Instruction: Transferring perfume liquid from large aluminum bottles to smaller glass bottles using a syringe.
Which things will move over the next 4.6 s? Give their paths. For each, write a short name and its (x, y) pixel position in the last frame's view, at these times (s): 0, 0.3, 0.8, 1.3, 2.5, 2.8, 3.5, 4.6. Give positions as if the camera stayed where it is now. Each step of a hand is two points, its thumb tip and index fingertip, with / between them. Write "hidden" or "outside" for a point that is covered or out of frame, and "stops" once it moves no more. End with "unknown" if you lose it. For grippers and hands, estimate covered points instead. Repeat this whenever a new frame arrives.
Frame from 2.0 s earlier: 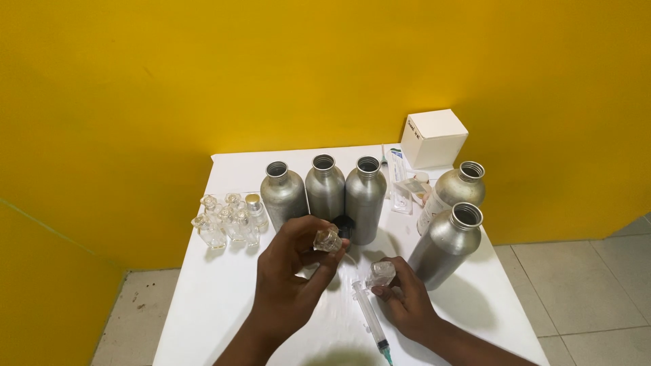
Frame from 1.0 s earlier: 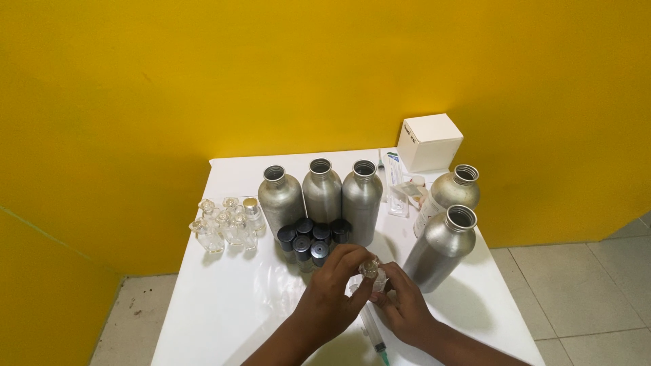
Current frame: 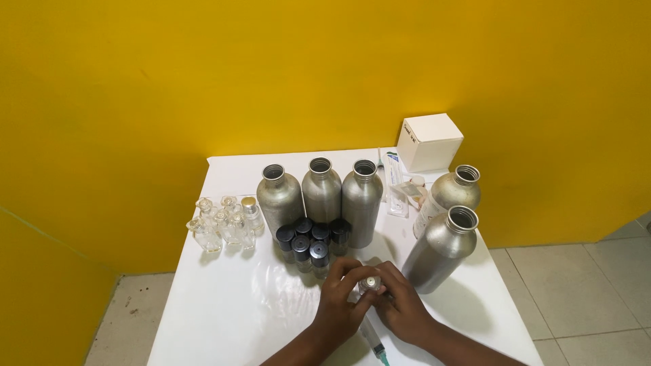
small clear glass perfume bottle: (370, 289) (375, 286) (372, 287) (370, 294) (368, 293) (375, 289) (370, 297) (352, 259)
small clear bottle stopper: (371, 282) (378, 278) (373, 282) (363, 289) (360, 289) hidden hidden hidden
left hand: (378, 291)/(376, 275) (375, 290)/(384, 268) (355, 292)/(383, 269) (374, 290)/(344, 286) (364, 304)/(350, 263) (351, 294)/(365, 263) (367, 303)/(355, 293) (342, 257)/(358, 241)
right hand: (374, 298)/(361, 277) (375, 295)/(363, 276) (364, 296)/(360, 284) (372, 300)/(360, 282) (371, 302)/(361, 282) (368, 299)/(364, 279) (367, 305)/(360, 287) (353, 272)/(350, 260)

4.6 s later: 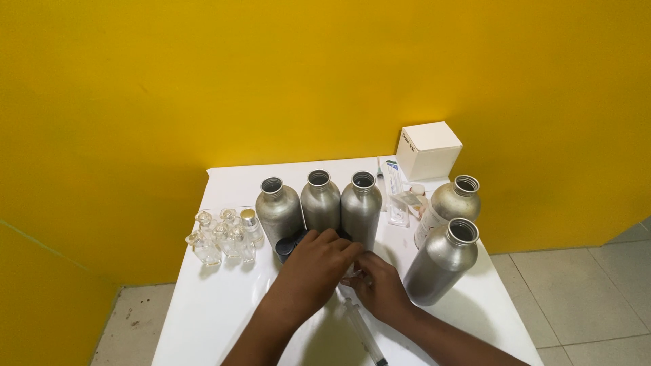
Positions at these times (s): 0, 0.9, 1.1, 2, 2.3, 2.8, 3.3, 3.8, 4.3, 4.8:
small clear glass perfume bottle: (352, 269) (339, 267) stops
small clear glass perfume bottle: (244, 248) hidden hidden (246, 267) (294, 302) (362, 297) (364, 286) (364, 279) stops
small clear bottle stopper: (237, 233) hidden hidden hidden hidden hidden (328, 282) (327, 284) (327, 290) (323, 290)
left hand: (341, 267)/(357, 251) (238, 238)/(238, 225) (240, 240)/(242, 232) (230, 259)/(237, 241) (273, 304)/(301, 283) (343, 304)/(356, 286) (314, 292)/(315, 286) (312, 295)/(315, 288) (313, 280)/(316, 282) (307, 276)/(312, 280)
right hand: (354, 282)/(350, 269) (342, 283)/(347, 257) (344, 282)/(348, 257) (355, 279)/(357, 259) (351, 330)/(356, 294) (352, 301)/(349, 283) (359, 296)/(355, 273) (363, 290)/(363, 266) (357, 292)/(358, 261) (343, 327)/(344, 294)

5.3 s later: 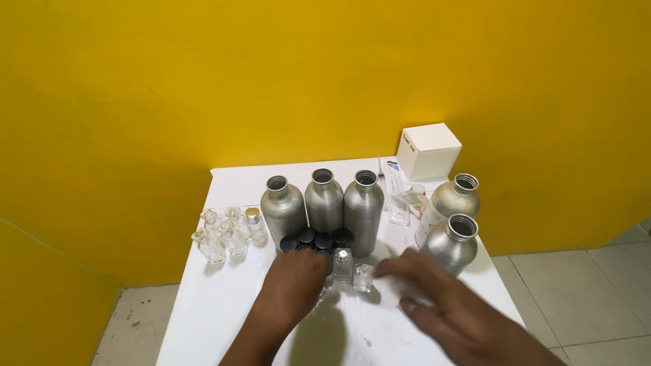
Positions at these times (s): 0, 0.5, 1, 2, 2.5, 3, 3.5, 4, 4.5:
small clear glass perfume bottle: (363, 278) (363, 278) (372, 275) (391, 270) (388, 271) (386, 279) stops
plastic syringe with green needle hub: (405, 290) (532, 188) (470, 199) (472, 188) (478, 187) (477, 198) (494, 197) (552, 229) (526, 267)
left hand: (316, 282)/(317, 285) (318, 280)/(316, 283) (371, 285)/(376, 260) (393, 276)/(398, 260) (391, 288)/(395, 251) (397, 291)/(397, 269) (392, 293)/(393, 276) (395, 286)/(394, 271) (396, 293)/(389, 272)
right hand: (407, 308)/(376, 281) (565, 172)/(552, 165) (472, 177)/(460, 176) (472, 170)/(456, 162) (476, 168)/(463, 163) (487, 178)/(475, 174) (494, 175)/(510, 145) (615, 257)/(576, 202) (604, 284)/(525, 283)

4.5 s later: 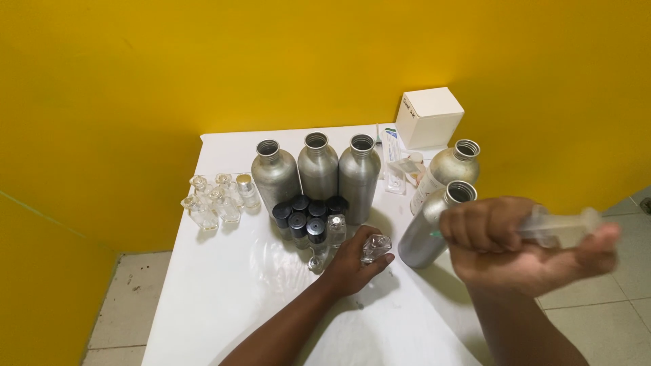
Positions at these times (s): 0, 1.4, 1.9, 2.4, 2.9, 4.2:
small clear glass perfume bottle: (375, 248) (377, 258) (379, 260) (382, 261) (381, 254) (377, 236)
plastic syringe with green needle hub: (534, 228) (455, 213) (455, 210) (448, 211) (443, 211) (473, 163)
left hand: (388, 260)/(382, 240) (391, 267)/(380, 248) (387, 269)/(381, 248) (386, 273)/(383, 251) (392, 265)/(383, 244) (382, 243)/(387, 231)
right hand: (612, 246)/(523, 248) (504, 192)/(455, 229) (488, 187)/(459, 227) (467, 184)/(450, 224) (456, 189)/(443, 227) (472, 142)/(459, 141)

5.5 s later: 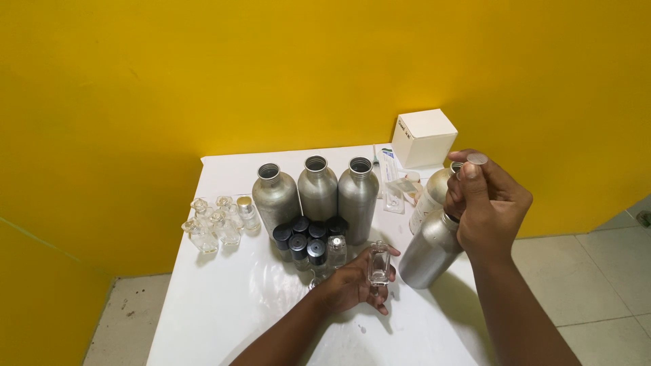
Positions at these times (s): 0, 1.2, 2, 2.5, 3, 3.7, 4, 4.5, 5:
small clear glass perfume bottle: (378, 265) (372, 277) (375, 264) (378, 267) (383, 275) (379, 277) (375, 270) (375, 280) (379, 275)
plastic syringe with green needle hub: (468, 183) (571, 205) (554, 277) (460, 228) (438, 223) (443, 224) (441, 226) (443, 225) (433, 224)
left hand: (368, 281)/(393, 249) (369, 254)/(382, 286) (375, 269)/(381, 250) (390, 277)/(384, 261) (394, 291)/(387, 266) (395, 292)/(386, 275) (389, 285)/(375, 261) (389, 288)/(370, 264) (378, 290)/(384, 259)
right hand: (468, 163)/(454, 159) (615, 209)/(616, 172) (579, 310)/(607, 262) (510, 216)/(457, 246) (457, 201)/(440, 238) (472, 198)/(446, 241) (465, 203)/(440, 245) (471, 203)/(443, 245) (455, 199)/(433, 243)

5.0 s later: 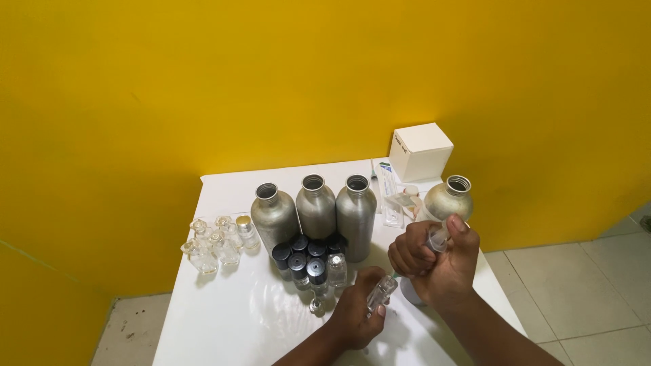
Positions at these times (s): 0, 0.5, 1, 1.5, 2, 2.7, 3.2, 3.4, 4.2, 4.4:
plastic syringe with green needle hub: (433, 243) (426, 252) (441, 242) (437, 239) (446, 247) (437, 245) (429, 244) (488, 230) (466, 198) (463, 196)
left hand: (381, 308)/(386, 277) (396, 306)/(384, 277) (395, 305)/(378, 276) (395, 311)/(385, 289) (397, 309)/(383, 287) (397, 307)/(377, 285) (399, 312)/(386, 287) (393, 304)/(380, 279) stops
right hand: (454, 218)/(434, 263) (442, 230)/(420, 271) (469, 220)/(445, 260) (456, 212)/(440, 255) (486, 221)/(448, 264) (452, 220)/(440, 260) (434, 220)/(430, 260) (543, 227)/(470, 236) (468, 180)/(455, 179) (467, 176)/(451, 173)

